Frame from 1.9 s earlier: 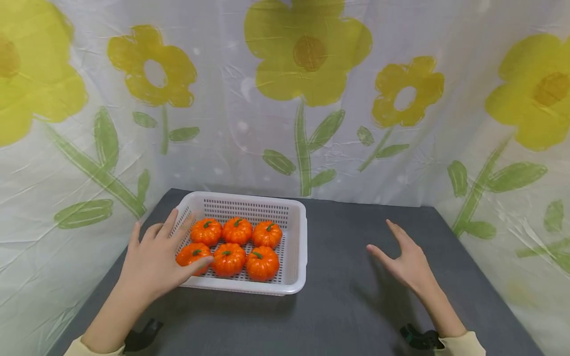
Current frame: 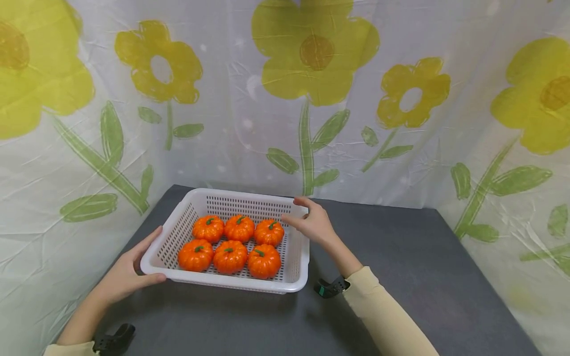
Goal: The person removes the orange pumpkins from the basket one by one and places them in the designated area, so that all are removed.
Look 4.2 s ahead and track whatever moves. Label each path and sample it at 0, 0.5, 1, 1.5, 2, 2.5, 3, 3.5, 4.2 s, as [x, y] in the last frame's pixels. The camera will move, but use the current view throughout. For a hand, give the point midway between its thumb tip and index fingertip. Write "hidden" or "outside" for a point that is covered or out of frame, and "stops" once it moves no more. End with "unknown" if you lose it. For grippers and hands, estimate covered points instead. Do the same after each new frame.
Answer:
small orange pumpkin: [269, 232] [269, 232] [269, 232] [269, 232] [267, 233] [267, 233] [268, 231] [269, 222] [274, 214]
right hand: [283, 207] [272, 207] [267, 212] [262, 216] [263, 228] [268, 234] [267, 234] [266, 225] [271, 214]

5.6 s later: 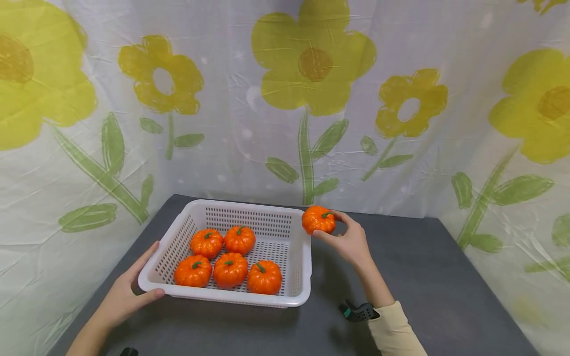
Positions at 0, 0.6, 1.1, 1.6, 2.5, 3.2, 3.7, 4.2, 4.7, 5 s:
small orange pumpkin: [318, 221] [333, 219] [334, 225] [335, 230] stops
right hand: [317, 220] [332, 219] [334, 224] stops

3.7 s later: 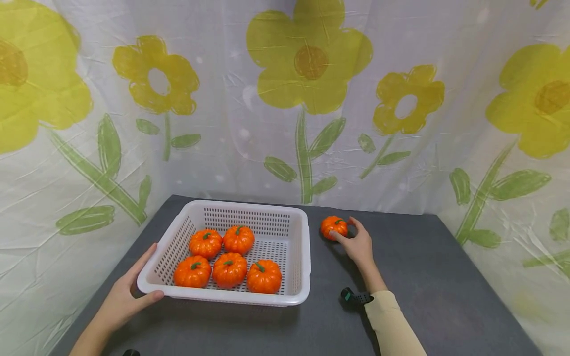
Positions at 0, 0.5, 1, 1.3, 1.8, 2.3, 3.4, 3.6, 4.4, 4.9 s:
right hand: [336, 224] [336, 214] [327, 203] [320, 197] [301, 195] [281, 199] [249, 236] [248, 245] [260, 269] [265, 270]

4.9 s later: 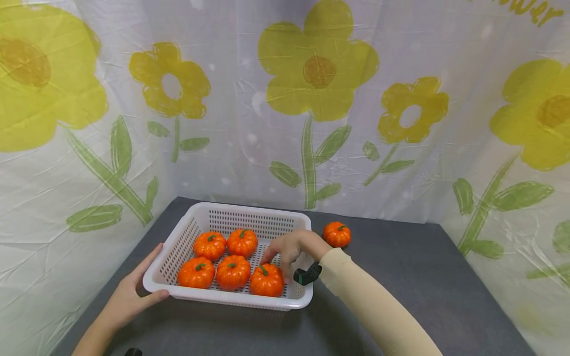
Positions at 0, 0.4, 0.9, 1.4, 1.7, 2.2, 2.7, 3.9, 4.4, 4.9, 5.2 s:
small orange pumpkin: [266, 281] [265, 281] [262, 280] [261, 278] [262, 275] [265, 264] [268, 258] [277, 248] [281, 245] [292, 243] [297, 240]
right hand: [268, 273] [265, 273] [262, 273] [262, 271] [262, 266] [266, 258] [268, 252] [278, 244] [283, 244] [294, 243] [299, 241]

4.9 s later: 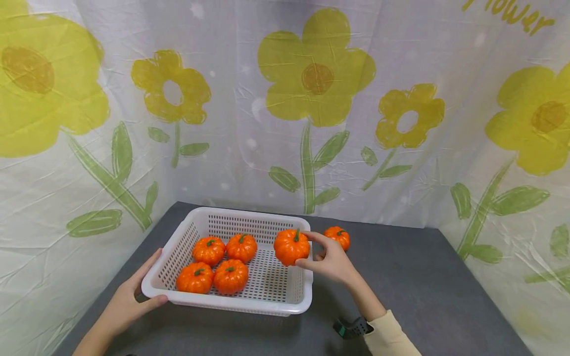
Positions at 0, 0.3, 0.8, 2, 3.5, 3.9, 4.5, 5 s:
small orange pumpkin: [291, 247] [296, 244] [319, 231] [366, 228] [364, 240] stops
right hand: [293, 247] [298, 245] [320, 232] [366, 231] [363, 242] [363, 242] [366, 238] [363, 227]

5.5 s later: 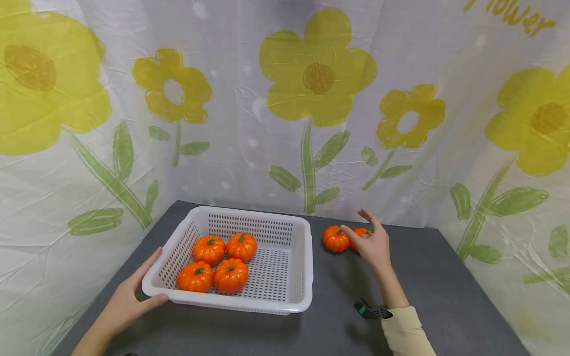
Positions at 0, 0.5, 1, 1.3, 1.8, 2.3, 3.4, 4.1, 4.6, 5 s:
right hand: [346, 216] [322, 212] [303, 209] [295, 203] [278, 199] [257, 202] [244, 231] [243, 243] stops

